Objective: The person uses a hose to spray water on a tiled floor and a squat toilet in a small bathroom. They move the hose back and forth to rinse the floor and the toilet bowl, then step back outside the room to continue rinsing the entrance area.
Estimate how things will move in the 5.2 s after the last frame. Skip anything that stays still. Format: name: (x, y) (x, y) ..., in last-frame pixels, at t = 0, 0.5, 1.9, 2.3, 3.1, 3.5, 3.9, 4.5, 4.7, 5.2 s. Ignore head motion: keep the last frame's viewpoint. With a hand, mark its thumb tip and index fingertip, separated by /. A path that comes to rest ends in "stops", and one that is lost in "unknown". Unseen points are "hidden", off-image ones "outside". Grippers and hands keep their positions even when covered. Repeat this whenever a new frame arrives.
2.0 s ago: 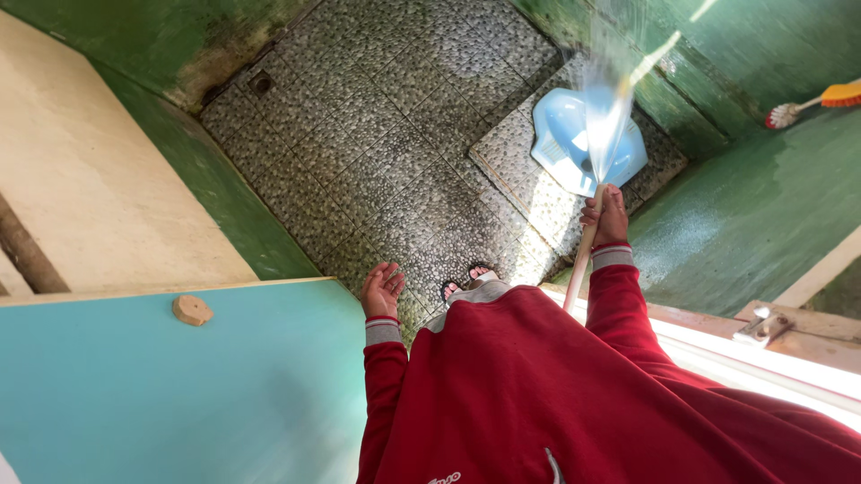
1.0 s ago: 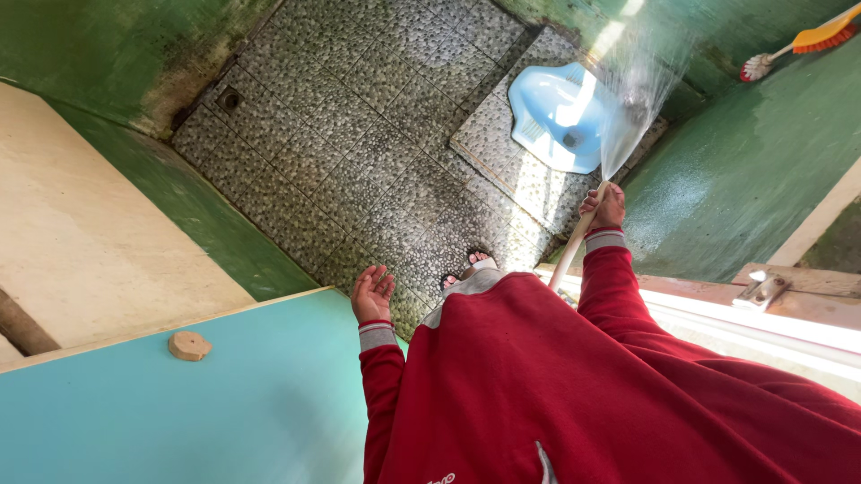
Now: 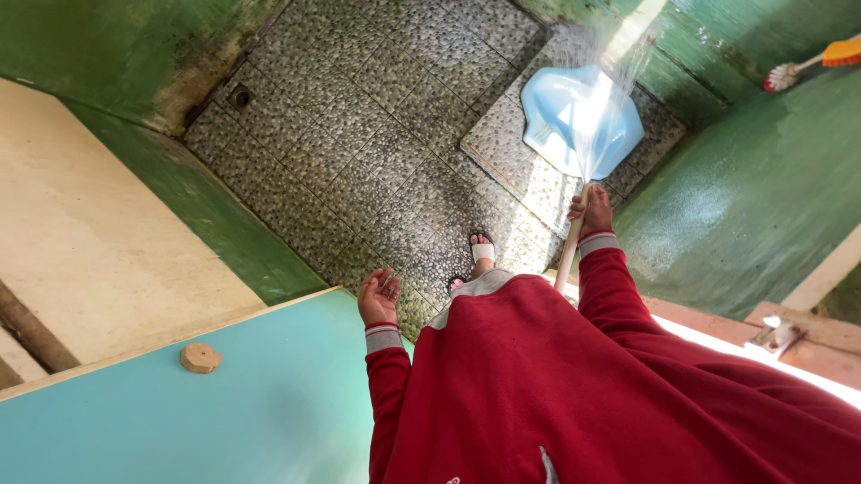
cream rubber water hose: (570, 243) (563, 238) (575, 242) (574, 240) (567, 239) (564, 239) (562, 242) (555, 251) (551, 251) (546, 250)
left hand: (373, 277)/(378, 268) (376, 281)/(380, 272) (379, 285)/(383, 274) (380, 287)/(383, 277) (381, 288)/(384, 278) (381, 288)/(384, 277) (381, 288)/(385, 278) (380, 292)/(384, 281) stops
right hand: (593, 178)/(591, 178) (576, 173)/(572, 175) (582, 172)/(580, 174) (582, 172)/(578, 173) (566, 171)/(561, 172) (557, 173)/(553, 174) (545, 177)/(542, 177) (523, 208)/(518, 207) (519, 209)/(513, 208) (516, 205)/(510, 206)

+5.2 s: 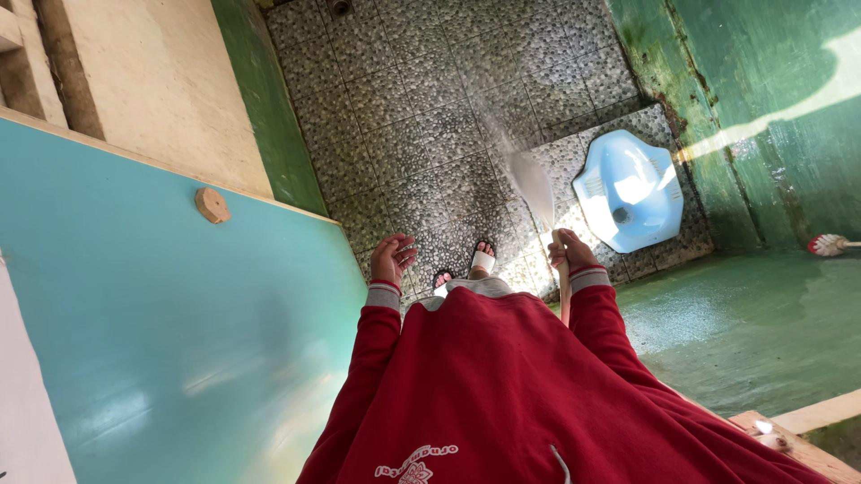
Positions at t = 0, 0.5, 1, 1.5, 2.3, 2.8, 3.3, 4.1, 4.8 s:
cream rubber water hose: (564, 280) (557, 283) (527, 294) (520, 299) (552, 307) (554, 326) (540, 344) (510, 454) (522, 457)
left hand: (393, 242)/(402, 234) (392, 243)/(401, 236) (391, 251)/(399, 244) (393, 266)/(401, 259) (409, 309)/(416, 300) (411, 375)/(416, 365) (406, 414)/(409, 402) (410, 413)/(417, 407) (433, 442)/(440, 437)
right hand: (559, 226)/(552, 225) (545, 231)/(539, 231) (499, 262)/(499, 266) (487, 260)/(488, 270) (515, 274)/(513, 274) (506, 292)/(515, 302) (491, 310)/(501, 319) (482, 409)/(484, 407) (501, 430)/(501, 429)

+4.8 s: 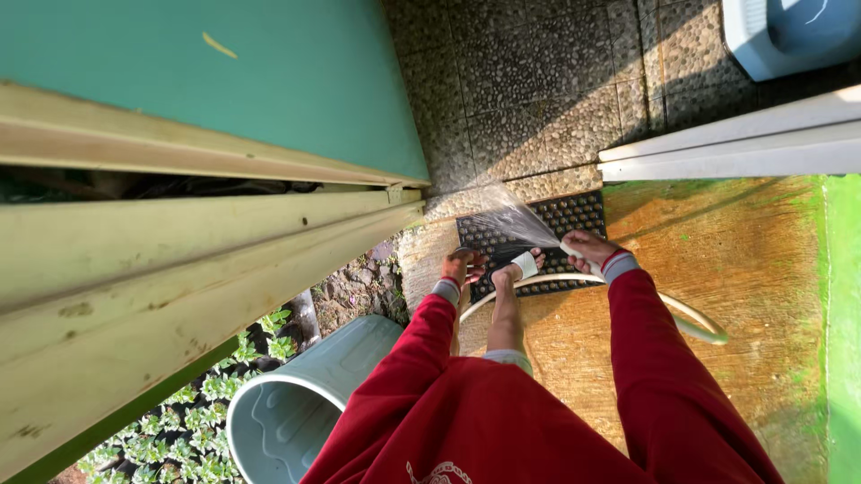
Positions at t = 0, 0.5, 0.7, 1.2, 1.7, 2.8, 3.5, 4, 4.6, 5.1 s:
cream rubber water hose: (585, 277) (589, 261) (590, 257) (597, 255) (602, 258) (629, 305) (633, 309) (627, 301) (618, 289) (609, 284)
left hand: (471, 249)/(480, 246) (481, 231)/(491, 228) (480, 225)/(490, 221) (480, 213)/(490, 209) (487, 224)/(497, 220) (464, 245)/(474, 242) (462, 249)/(472, 246) (460, 246)/(470, 244) (458, 244)/(467, 241) (459, 240)/(469, 237)
right hand: (564, 242)/(562, 244) (563, 226)/(561, 229) (564, 219)/(562, 221) (574, 192)/(568, 195) (586, 172)/(580, 172) (557, 273)/(554, 276) (574, 248)/(570, 250) (554, 236)/(551, 237) (528, 219)/(524, 224) (506, 221)/(502, 223)

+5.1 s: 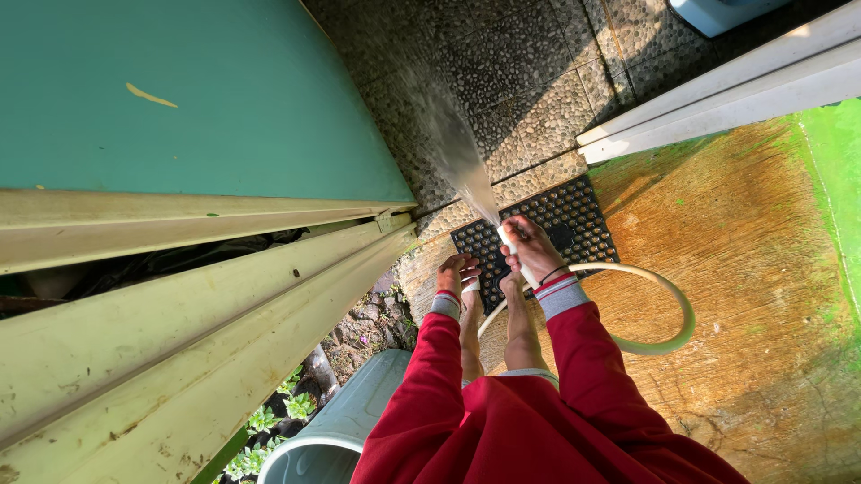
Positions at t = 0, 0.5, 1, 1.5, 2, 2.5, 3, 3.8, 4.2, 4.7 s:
cream rubber water hose: (630, 269) (640, 308) (655, 316) (654, 299) (636, 286) (534, 236) (543, 211) (555, 221) (554, 206) (559, 213)
left hand: (461, 257)/(470, 251) (450, 260)/(459, 255) (452, 265)/(461, 260) (453, 265)/(462, 260) (503, 263)/(515, 264) (533, 246)/(544, 268) (541, 219)/(553, 241) (519, 111)/(518, 121) (562, 96)/(565, 103) (584, 112)/(585, 120)
right hand: (507, 227)/(502, 230) (562, 280)/(557, 280) (582, 261)/(578, 262) (564, 233)/(560, 235) (522, 204)/(521, 204) (566, 152)/(552, 154) (551, 138)/(545, 139) (599, 270)/(607, 279) (587, 279)/(591, 293) (584, 276)/(587, 293)

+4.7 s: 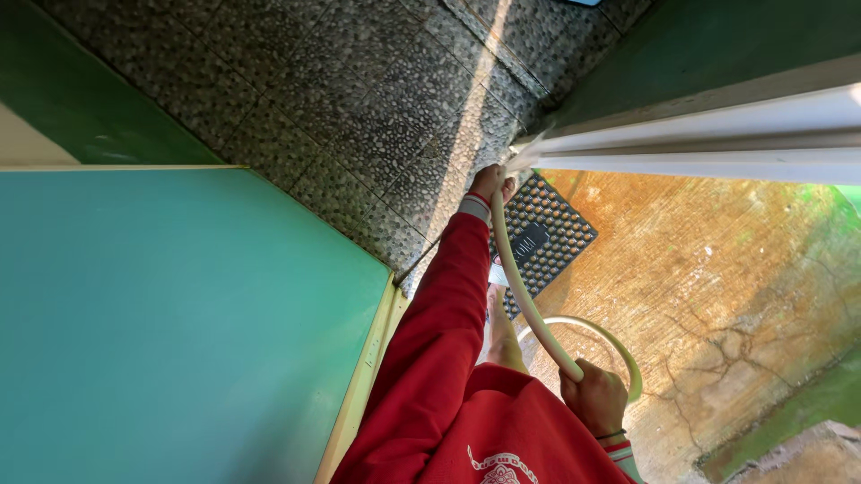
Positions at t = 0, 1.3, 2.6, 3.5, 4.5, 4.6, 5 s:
cream rubber water hose: (519, 292) (470, 271) (501, 260) (510, 247) stops
left hand: (504, 165)/(508, 173) (418, 125)/(429, 135) (538, 98)/(534, 106) (530, 77)/(534, 78) (537, 74)/(539, 76) (538, 75)/(540, 76) (531, 72)/(536, 71)
right hand: (563, 365)/(572, 378) (533, 338)/(541, 348) (520, 350)/(531, 360) (523, 331)/(535, 342) stops

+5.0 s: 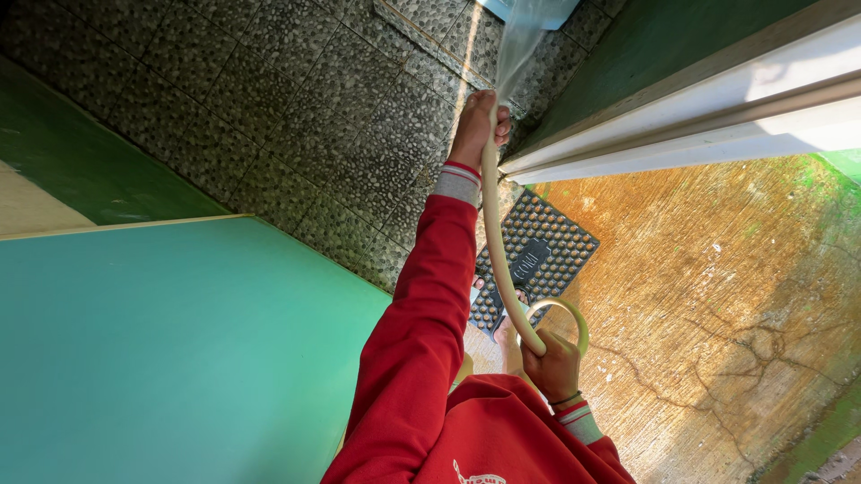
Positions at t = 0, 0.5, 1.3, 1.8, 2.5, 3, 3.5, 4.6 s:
cream rubber water hose: (496, 255) (483, 270) (508, 262) (504, 256) (489, 260) (484, 265) (474, 273) (581, 245)
left hand: (491, 93)/(496, 92) (453, 143)/(457, 144) (522, 109)/(525, 108) (510, 93)/(514, 96) (476, 95)/(481, 97) (463, 102)/(467, 105) (434, 122)/(438, 124) (527, 84)/(520, 83)
right hand: (523, 337)/(532, 344) (531, 355)/(542, 366) (525, 363)/(536, 373) (524, 357)/(535, 367) (522, 358)/(531, 365) (521, 361)/(530, 368) (524, 365)/(533, 371) (595, 334)/(602, 345)

